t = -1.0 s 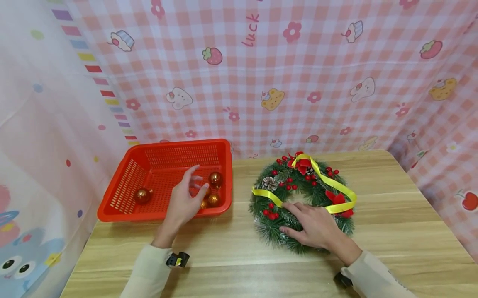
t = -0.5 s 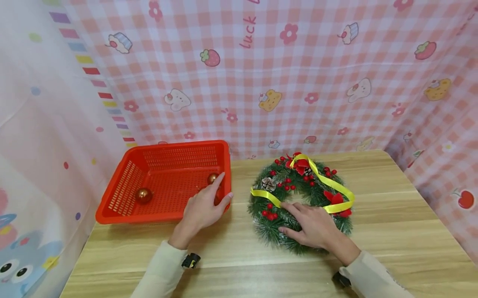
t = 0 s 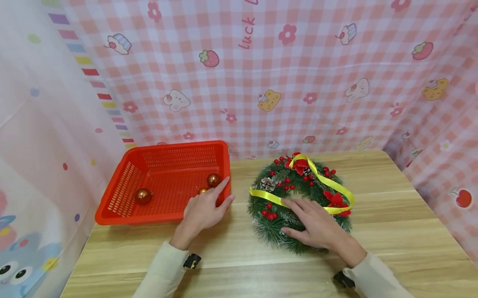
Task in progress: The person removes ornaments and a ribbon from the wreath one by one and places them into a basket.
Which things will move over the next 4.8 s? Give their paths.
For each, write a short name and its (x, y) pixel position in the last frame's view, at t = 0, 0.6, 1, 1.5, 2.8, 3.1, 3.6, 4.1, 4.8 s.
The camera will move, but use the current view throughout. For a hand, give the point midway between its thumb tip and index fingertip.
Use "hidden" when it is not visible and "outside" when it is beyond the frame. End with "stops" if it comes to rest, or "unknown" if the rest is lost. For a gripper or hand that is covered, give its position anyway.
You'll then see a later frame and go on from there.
yellow satin ribbon: (340, 190) (340, 190) (340, 190) (340, 190) (332, 211) (329, 206) (321, 196) (306, 189) (252, 187)
left hand: (231, 185) (231, 185) (231, 185) (234, 184) (287, 197) (282, 192) (266, 180) (240, 169) (195, 156)
right hand: (279, 211) (326, 182) (329, 181) stops

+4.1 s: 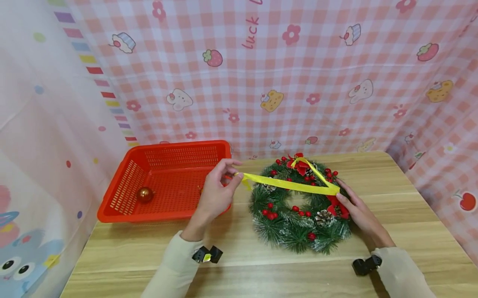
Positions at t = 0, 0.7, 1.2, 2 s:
yellow satin ribbon: (310, 189) (257, 188) (220, 170) (207, 193)
left hand: (242, 169) (198, 155) (156, 155) (146, 168)

